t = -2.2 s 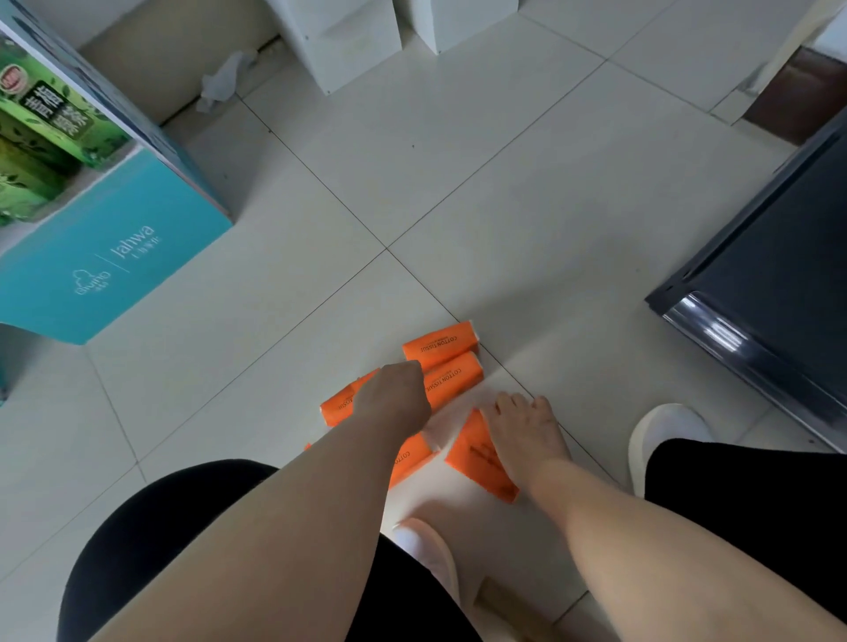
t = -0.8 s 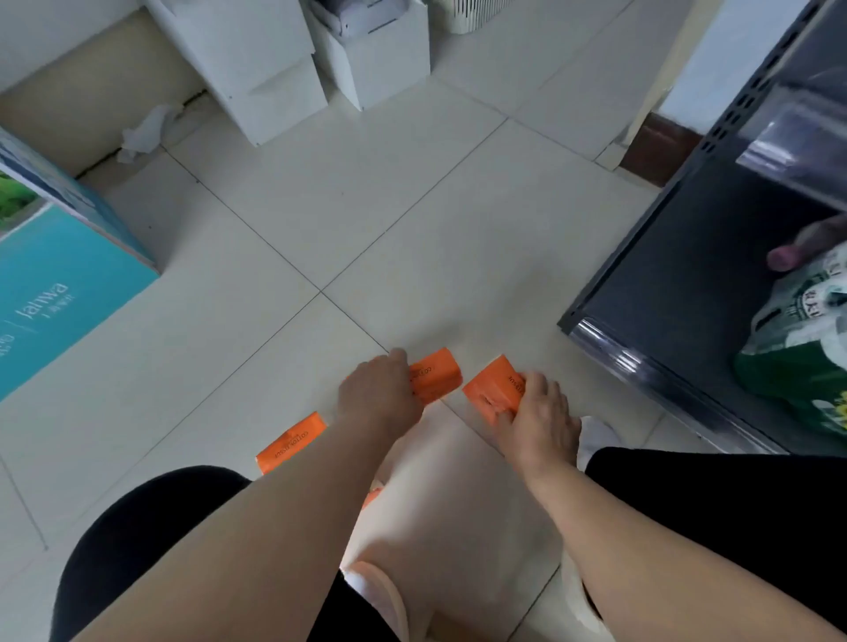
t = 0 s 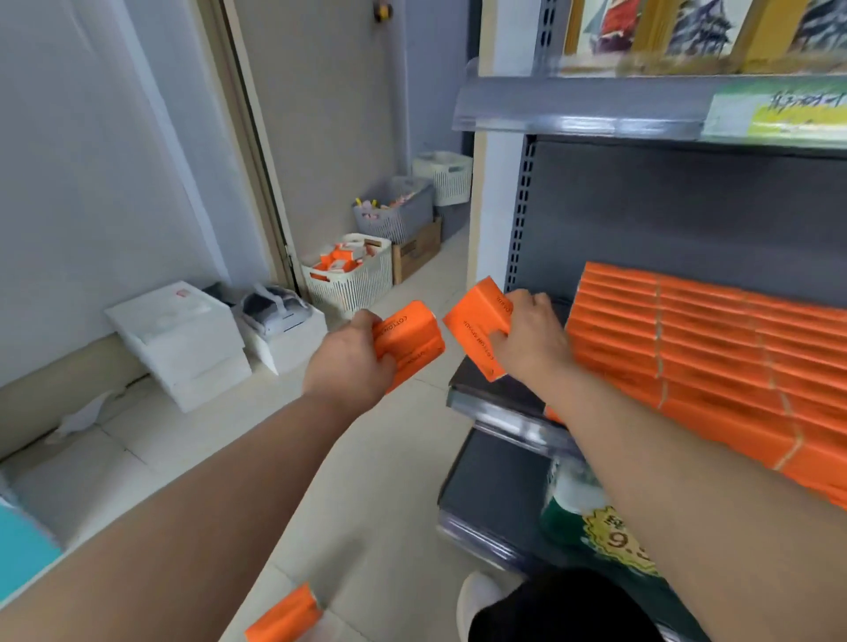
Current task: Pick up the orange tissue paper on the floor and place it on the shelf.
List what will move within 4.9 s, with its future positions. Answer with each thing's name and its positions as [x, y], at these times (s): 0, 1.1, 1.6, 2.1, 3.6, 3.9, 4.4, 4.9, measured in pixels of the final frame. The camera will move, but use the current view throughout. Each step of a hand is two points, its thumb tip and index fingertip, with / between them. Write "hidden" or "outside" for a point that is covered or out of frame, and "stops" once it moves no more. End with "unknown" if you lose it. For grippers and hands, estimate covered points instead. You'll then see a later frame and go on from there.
orange tissue pack: [406, 342] [521, 301] [561, 307] [553, 309] hidden hidden hidden hidden
orange tissue pack: [479, 324] [549, 269] [561, 259] [552, 258] stops
orange tissue pack: [285, 617] [285, 617] [285, 617] [285, 617] [285, 617] [285, 617] [300, 594] [314, 541]
orange tissue pack: [227, 623] [227, 623] [227, 623] [227, 623] [227, 623] [227, 623] [224, 623] [257, 542]
left hand: [386, 348]/[378, 320] [498, 258]/[509, 244] [538, 271]/[529, 244] [526, 273]/[521, 253] [242, 596]/[247, 573] [223, 613]/[229, 587] outside [237, 575]/[244, 554]
right hand: [500, 329]/[507, 304] [562, 242]/[556, 229] [597, 253]/[591, 245] [587, 264]/[573, 246] [330, 544]/[320, 533] [309, 556]/[290, 539] [316, 578]/[302, 559] [331, 543]/[327, 523]

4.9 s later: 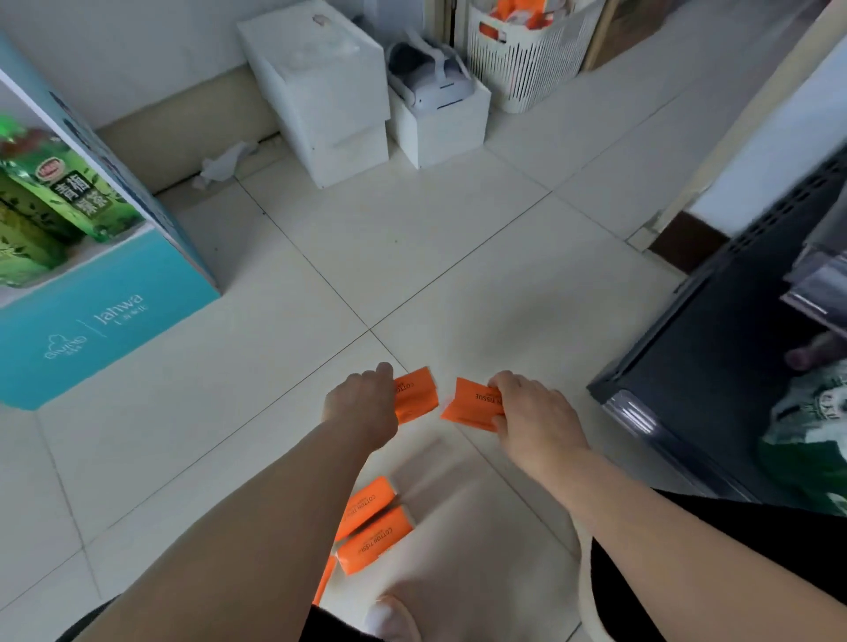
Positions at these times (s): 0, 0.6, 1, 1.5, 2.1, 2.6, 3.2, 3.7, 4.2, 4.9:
orange tissue pack: [413, 394] [630, 192] outside outside outside outside outside stops
orange tissue pack: [367, 506] [367, 506] [367, 506] [367, 506] [367, 506] [367, 506] [367, 506] [367, 506] [367, 506] [372, 481]
orange tissue pack: [375, 540] [375, 540] [375, 540] [375, 540] [375, 540] [375, 540] [375, 540] [375, 540] [375, 540] [441, 491]
left hand: [377, 403]/[383, 380] [711, 202]/[723, 70] outside outside outside outside outside [394, 407]/[381, 359] [338, 477]/[342, 453] [361, 512]/[351, 479]
right hand: [493, 410]/[489, 384] outside outside outside outside outside outside [548, 383]/[539, 351] [432, 494]/[410, 478] [465, 494]/[456, 479]

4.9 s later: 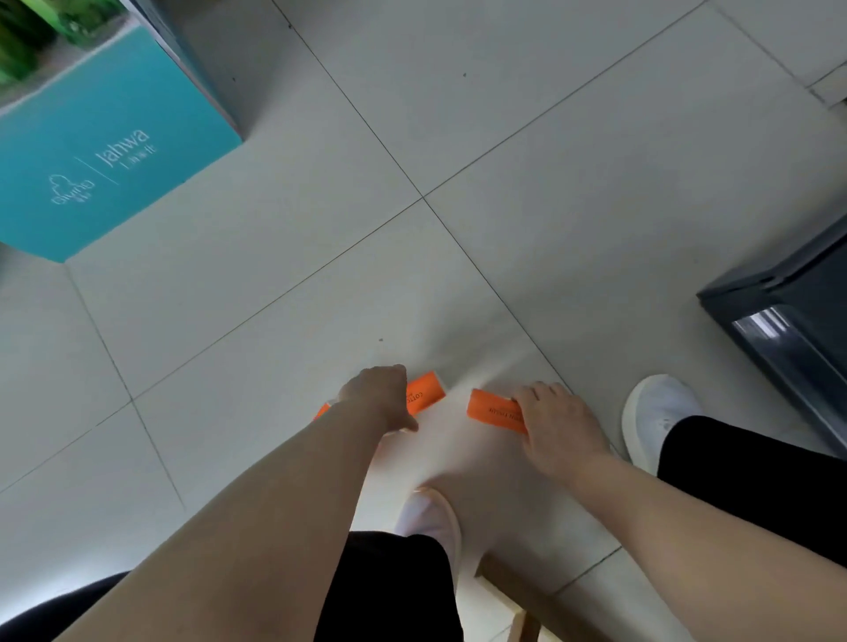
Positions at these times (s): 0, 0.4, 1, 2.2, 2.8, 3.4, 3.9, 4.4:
orange tissue pack: [422, 393] [458, 372] [694, 171] outside outside outside stops
orange tissue pack: [498, 410] [528, 389] [814, 184] outside outside stops
left hand: [408, 423]/[398, 388] [431, 383]/[429, 365] [807, 229]/[795, 132] unknown
right hand: [525, 416]/[515, 399] [559, 405]/[554, 381] outside unknown

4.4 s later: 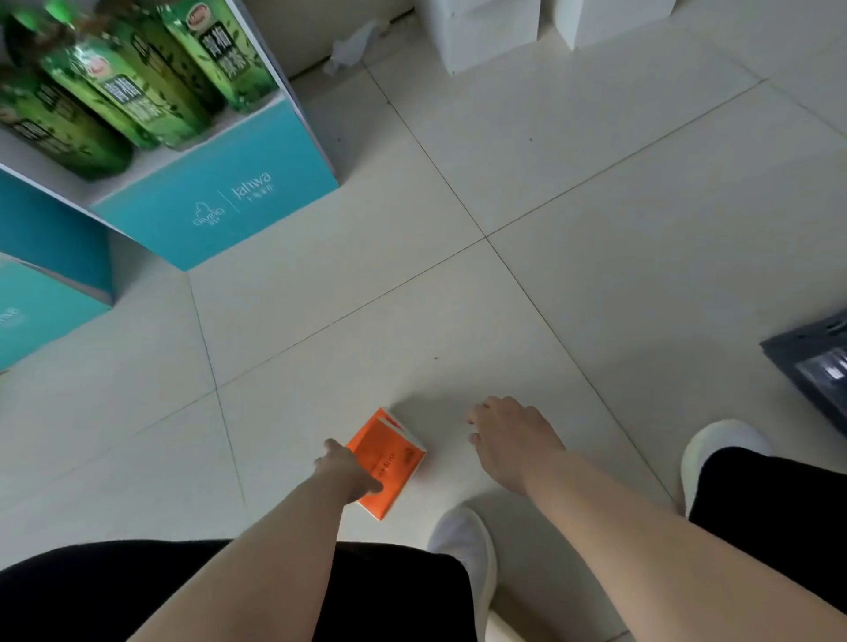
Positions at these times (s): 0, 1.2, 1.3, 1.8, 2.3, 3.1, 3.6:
orange tissue pack: [385, 461] [505, 396] [512, 400] [552, 409] [701, 380] hidden hidden
orange tissue pack: hidden [556, 443] [568, 438] [611, 418] [833, 392] hidden hidden
left hand: [380, 489]/[337, 453] [485, 408]/[469, 382] [497, 411]/[478, 382] [534, 419]/[503, 394] [633, 358]/[623, 318] unknown
right hand: [475, 422]/[472, 411] [589, 437]/[578, 413] [600, 442]/[598, 420] [629, 433]/[644, 420] outside unknown

